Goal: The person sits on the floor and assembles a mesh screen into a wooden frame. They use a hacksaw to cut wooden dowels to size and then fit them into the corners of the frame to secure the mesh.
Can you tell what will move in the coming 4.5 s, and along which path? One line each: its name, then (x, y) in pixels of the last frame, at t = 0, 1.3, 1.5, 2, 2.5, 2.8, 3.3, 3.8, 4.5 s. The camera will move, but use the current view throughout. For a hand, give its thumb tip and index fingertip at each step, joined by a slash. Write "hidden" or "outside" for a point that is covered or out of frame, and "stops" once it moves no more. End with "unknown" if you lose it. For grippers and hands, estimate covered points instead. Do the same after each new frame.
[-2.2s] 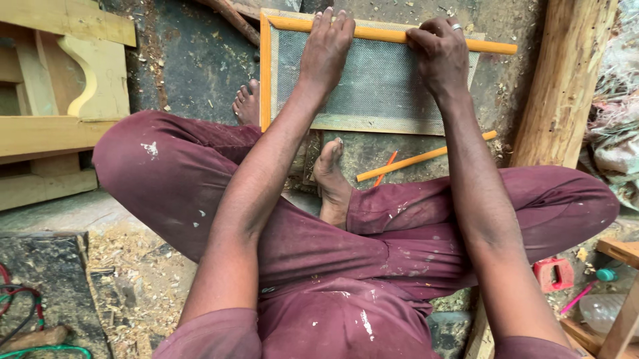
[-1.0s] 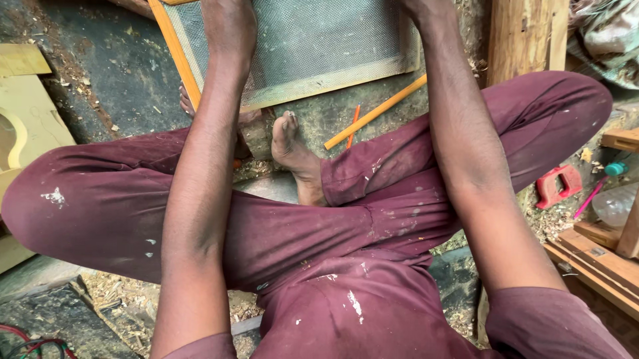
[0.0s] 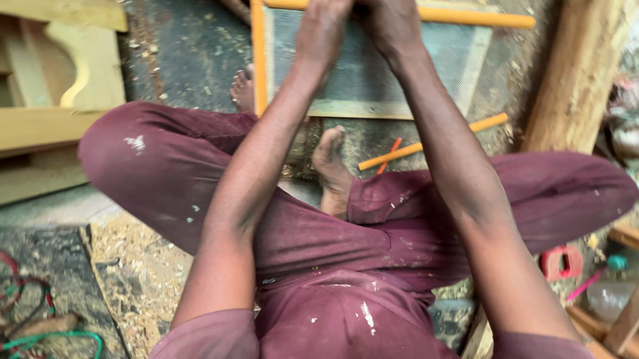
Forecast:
long yellow wooden strip: (399, 12) (417, 20) stops
short yellow wooden strip: (259, 55) (280, 54) (282, 55) (287, 56) (290, 62) stops
left hand: (336, 10)/outside (294, 28)/(286, 16) (295, 29)/(288, 21) (294, 28)/(290, 26) (297, 34)/(291, 29) (294, 31)/(289, 27) stops
right hand: (361, 12)/(358, 4) (380, 9)/(378, 8) (379, 9)/(377, 8) (381, 13)/(381, 11) (382, 14)/(380, 15) (379, 12)/(378, 12) (376, 12)/(376, 13) (379, 12)/(378, 14) (382, 9)/(381, 12)

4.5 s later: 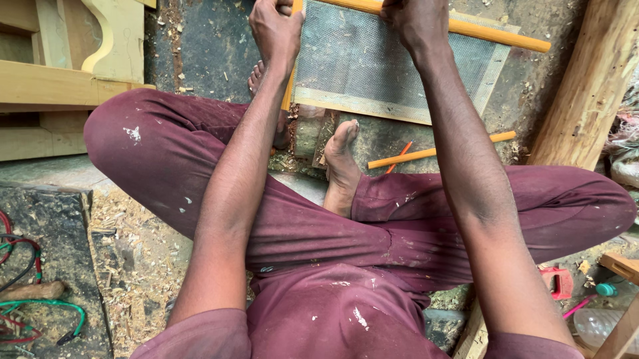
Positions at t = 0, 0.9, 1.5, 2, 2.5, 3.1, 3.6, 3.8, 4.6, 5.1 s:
long yellow wooden strip: (426, 19) outside (421, 21) hidden hidden outside (204, 186) (214, 146) (55, 200) hidden
short yellow wooden strip: (293, 49) outside (255, 22) stops
blue hacksaw with orange handle: hidden hidden (59, 225) (59, 225) (59, 225) (59, 225) (59, 225) (59, 225) outside hidden
left hand: (295, 14)/(289, 9) (285, 1)/outside outside (319, 26)/outside (294, 57)/(284, 42) outside (144, 127)/(153, 131) (168, 120)/(161, 134) (30, 169)/(35, 183) unknown
right hand: (390, 4)/(389, 7) outside outside (406, 100)/(407, 84) (434, 159)/(438, 152) (340, 107)/(339, 94) (222, 122)/(224, 119) (214, 107)/(214, 104) (158, 117)/(161, 94) (78, 267)/(22, 211)

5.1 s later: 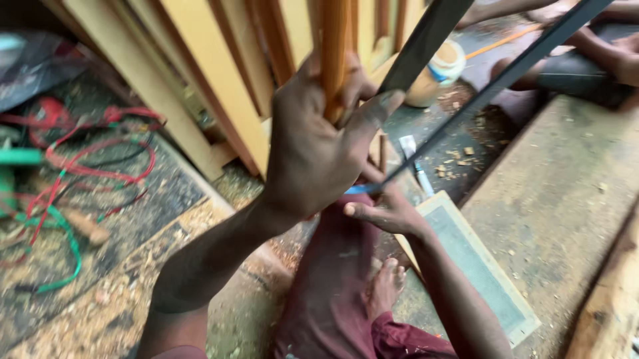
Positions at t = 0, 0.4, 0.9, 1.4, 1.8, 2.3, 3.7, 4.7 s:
long yellow wooden strip: (334, 55) (353, 39) (365, 55) (368, 96) (320, 118) (318, 123) (370, 141) (366, 146)
blue hacksaw with orange handle: (439, 90) (427, 77) (402, 205) (405, 231) (506, 198) (452, 173) (458, 147) (451, 157)
left hand: (395, 93)/(355, 109) (437, 15)/(388, 18) (369, 56)/(369, 71) (390, 91)/(392, 89) (400, 115)/(384, 118) (401, 138)/(378, 143) (430, 142)/(431, 143) (423, 145)/(419, 146)
right hand: (342, 213)/(338, 173) (309, 190)/(330, 141) (396, 231)/(413, 208) (401, 294)/(400, 285) (467, 263)/(487, 233) (439, 236)/(452, 211) (467, 223)/(475, 195) (461, 220)/(465, 195)

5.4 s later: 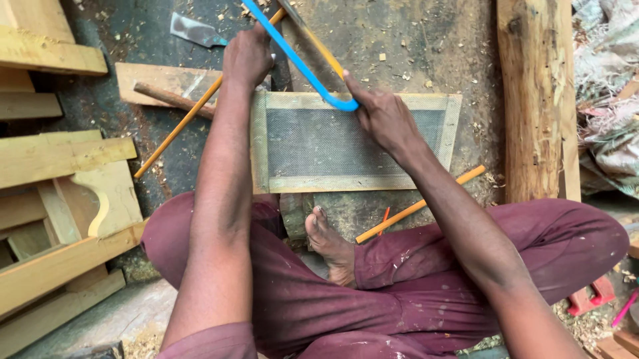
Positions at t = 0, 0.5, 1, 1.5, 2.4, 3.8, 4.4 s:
long yellow wooden strip: (213, 90) (208, 89) (200, 95) (192, 93) (193, 83) (200, 84) (201, 85)
blue hacksaw with orange handle: (305, 48) (348, 47) (350, 36) (349, 41) (328, 38) (344, 27) (347, 37)
left hand: (265, 38)/(267, 36) (256, 39)/(256, 41) (257, 37)/(255, 42) (254, 37)/(252, 34) (248, 40)/(245, 31) (255, 28)/(251, 29) (255, 36)/(248, 32)
right hand: (363, 104)/(346, 75) (352, 106)/(337, 77) (353, 109)/(338, 80) (348, 113)/(335, 81) (341, 124)/(332, 92) (337, 102)/(324, 71) (335, 112)/(327, 79)

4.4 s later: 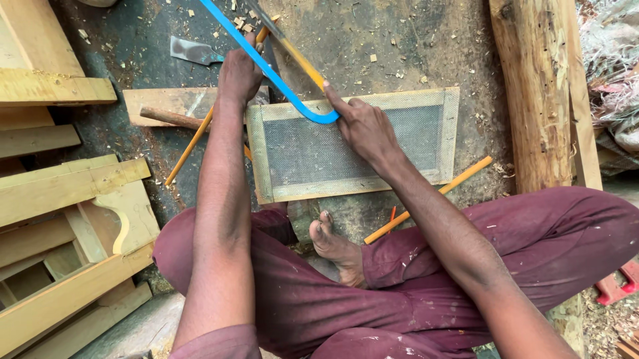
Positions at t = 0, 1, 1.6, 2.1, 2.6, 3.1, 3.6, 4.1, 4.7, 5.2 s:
long yellow wooden strip: (216, 106) (222, 111) (212, 117) (265, 123) (318, 99) (392, 102) stops
blue hacksaw with orange handle: (277, 58) (290, 66) (363, 23) (391, 46) stops
left hand: (260, 54)/(252, 52) (259, 54)/(261, 51) (251, 46)/(250, 57) (285, 124)/(302, 106) (216, 91)/(189, 42) (278, 92)/(276, 90) (273, 101)/(277, 93) (286, 92)/(287, 89) (276, 91)/(280, 84) (294, 96)/(296, 97)
right hand: (338, 116)/(325, 85) (345, 110)/(326, 78) (402, 41)/(389, 12) (335, 121)/(331, 99) (379, 154)/(388, 132) (406, 113)/(401, 102) (410, 110)/(404, 105) (418, 103)/(408, 97) (408, 100)/(405, 98) (406, 103)/(401, 98)

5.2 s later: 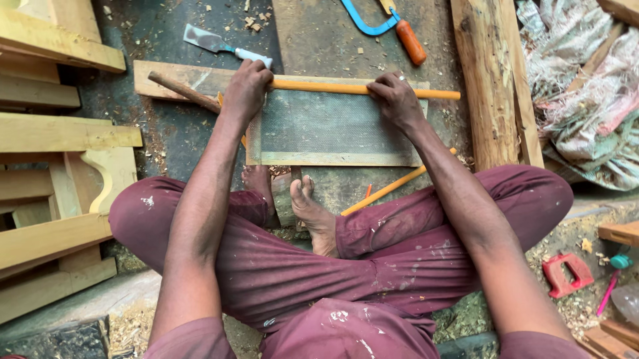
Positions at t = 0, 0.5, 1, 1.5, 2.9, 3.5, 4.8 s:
left hand: (271, 80)/(272, 81) (270, 82)/(274, 78) (265, 77)/(266, 76) (262, 79)/(264, 77) (259, 84)/(255, 80) (260, 83)/(256, 81) (286, 86)/(291, 86)
right hand: (372, 94)/(368, 88) (373, 91)/(371, 85) (376, 89)/(375, 84) (373, 89)/(371, 83) (374, 92)/(373, 84) (373, 92)/(367, 91) (358, 80)/(353, 84)

